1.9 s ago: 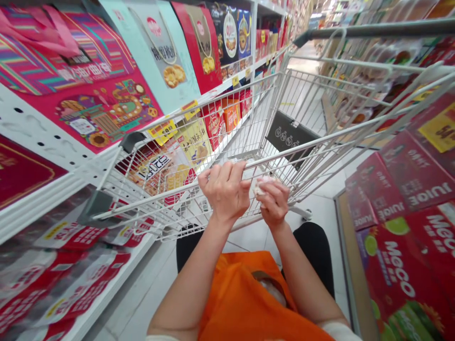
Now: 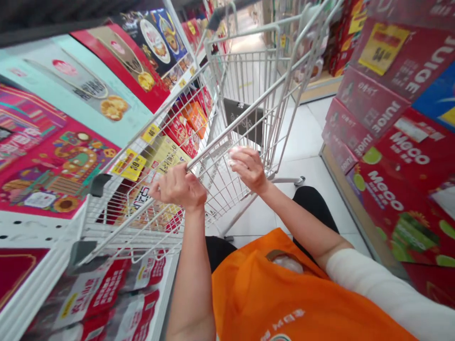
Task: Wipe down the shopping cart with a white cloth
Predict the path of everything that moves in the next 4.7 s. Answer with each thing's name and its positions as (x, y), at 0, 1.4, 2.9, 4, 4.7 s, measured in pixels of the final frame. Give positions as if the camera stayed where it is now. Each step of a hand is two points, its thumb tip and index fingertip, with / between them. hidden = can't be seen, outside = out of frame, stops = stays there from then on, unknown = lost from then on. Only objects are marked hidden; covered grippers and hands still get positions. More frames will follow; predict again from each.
metal shopping cart: (210, 156) (205, 154) (204, 150) (205, 147) (206, 144)
small white cloth: (233, 158) (236, 160) (252, 147) (262, 134) (267, 110)
left hand: (190, 176)/(192, 167) (183, 174)/(186, 168) (184, 169)/(183, 164) (185, 164)/(184, 158) (185, 163)/(184, 158)
right hand: (235, 165)/(230, 170) (240, 163)/(236, 171) (257, 148)/(250, 155) (269, 136)/(262, 142) (272, 115)/(261, 118)

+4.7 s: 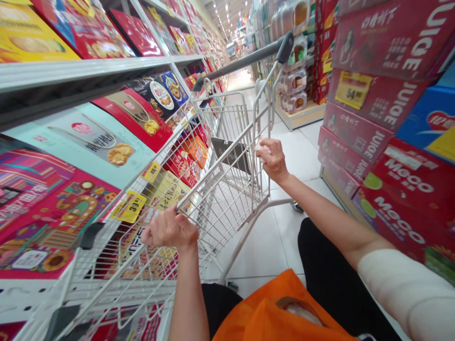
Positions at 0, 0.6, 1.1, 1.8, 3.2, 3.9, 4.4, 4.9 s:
metal shopping cart: (201, 191) (200, 189) (198, 189) (200, 188) (201, 186) (200, 188) (201, 187) (201, 182)
small white cloth: (259, 150) (268, 134) (265, 141) (258, 176) (251, 188) (237, 211) (234, 221) (225, 234)
left hand: (179, 218)/(180, 207) (179, 214)/(179, 203) (179, 212)/(179, 203) (179, 213)/(179, 203) (190, 203)/(193, 198) (112, 266)/(129, 271) (147, 253)/(158, 261) (162, 238)/(171, 246)
right hand: (264, 154)/(255, 157) (272, 139)/(263, 143) (271, 146)/(260, 148) (263, 174)/(256, 179) (255, 190)/(248, 193) (244, 212)/(236, 216) (241, 224)/(234, 228) (229, 235)/(226, 243)

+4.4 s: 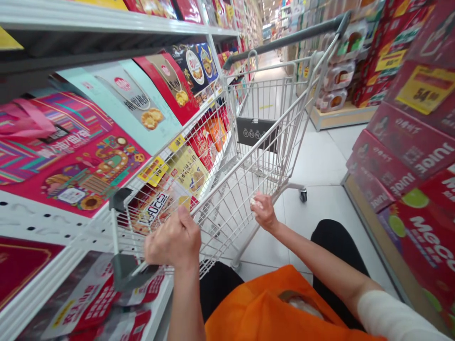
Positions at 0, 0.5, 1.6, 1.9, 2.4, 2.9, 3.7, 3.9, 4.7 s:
metal shopping cart: (227, 163) (229, 158) (226, 157) (228, 157) (227, 158) (226, 156) (225, 157) (224, 158) (218, 161)
small white cloth: (254, 204) (243, 213) (245, 205) (262, 185) (253, 196) (247, 202) (238, 220) (227, 233) (200, 261)
left hand: (180, 209)/(185, 220) (196, 198)/(199, 209) (210, 195)/(210, 206) (180, 237)/(176, 229) (170, 263)/(163, 252) (228, 247)/(214, 240) (207, 273)/(192, 263) (209, 275)/(195, 264) (188, 298)/(185, 274)
right hand: (260, 207)/(252, 209) (248, 215)/(243, 222) (249, 210)/(244, 216) (266, 189)/(258, 192) (255, 201)/(249, 206) (247, 210)/(241, 216) (240, 223)/(234, 230) (230, 238)/(225, 245) (203, 281)/(203, 284)

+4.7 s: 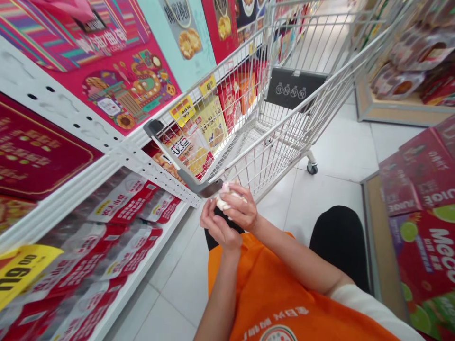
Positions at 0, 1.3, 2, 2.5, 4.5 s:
metal shopping cart: (257, 112) (256, 115) (254, 114) (255, 114) (265, 117)
small white cloth: (225, 197) (218, 206) (230, 201) (226, 206) hidden
left hand: (215, 219)/(210, 203) (195, 218)/(204, 199) (203, 216)/(209, 200) (222, 221)/(222, 199) (264, 140)/(256, 134)
right hand: (224, 213)/(225, 215) (219, 220)/(219, 222) (231, 213)/(228, 216) (227, 221)/(224, 222) (242, 194)/(238, 194)

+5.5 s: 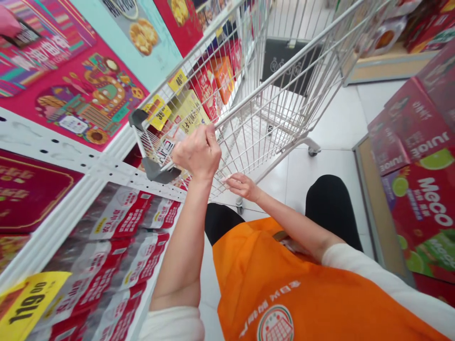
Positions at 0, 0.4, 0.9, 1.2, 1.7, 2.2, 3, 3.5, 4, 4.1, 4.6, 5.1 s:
metal shopping cart: (249, 102) (254, 100) (262, 98) (265, 101) (268, 100) (269, 103) (274, 103) (277, 99) (277, 96) stops
small white cloth: (225, 182) (233, 172) (230, 167) (232, 169) (237, 168) (245, 174) (256, 169) (262, 165) (271, 152) (279, 147) (278, 150) (278, 156)
left hand: (210, 126)/(214, 138) (206, 120)/(210, 134) (220, 157)/(213, 151) (226, 166)/(228, 160) (222, 174)/(233, 165) (227, 169)/(234, 165) (247, 170)/(239, 156) (263, 163)/(256, 149) (267, 158)/(264, 146) (265, 158)/(261, 147) stops
right hand: (228, 187)/(228, 188) (234, 178)/(235, 179) (234, 179)/(232, 180) (235, 180)/(233, 180) (241, 180)/(240, 181) (244, 180)/(242, 183) (256, 174)/(256, 176) (264, 172)/(263, 173) (273, 165)/(270, 167) (277, 159)/(273, 161) (277, 160)/(275, 162) (278, 163)/(275, 165)

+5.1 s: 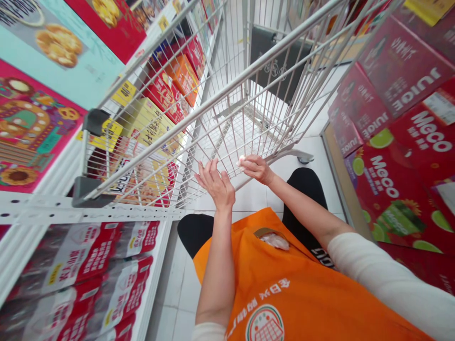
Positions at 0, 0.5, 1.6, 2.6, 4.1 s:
metal shopping cart: (223, 104) (224, 102) (229, 99) stops
small white cloth: (242, 162) (254, 160) (272, 129) (289, 123) (302, 111)
left hand: (222, 172)/(216, 160) (223, 172)/(216, 160) (245, 157)/(235, 144) (267, 156)/(262, 143) (275, 146)/(260, 128)
right hand: (242, 169)/(241, 171) (256, 163)/(254, 165) (272, 139)/(267, 139) (287, 131)/(281, 131) (301, 116)/(293, 121)

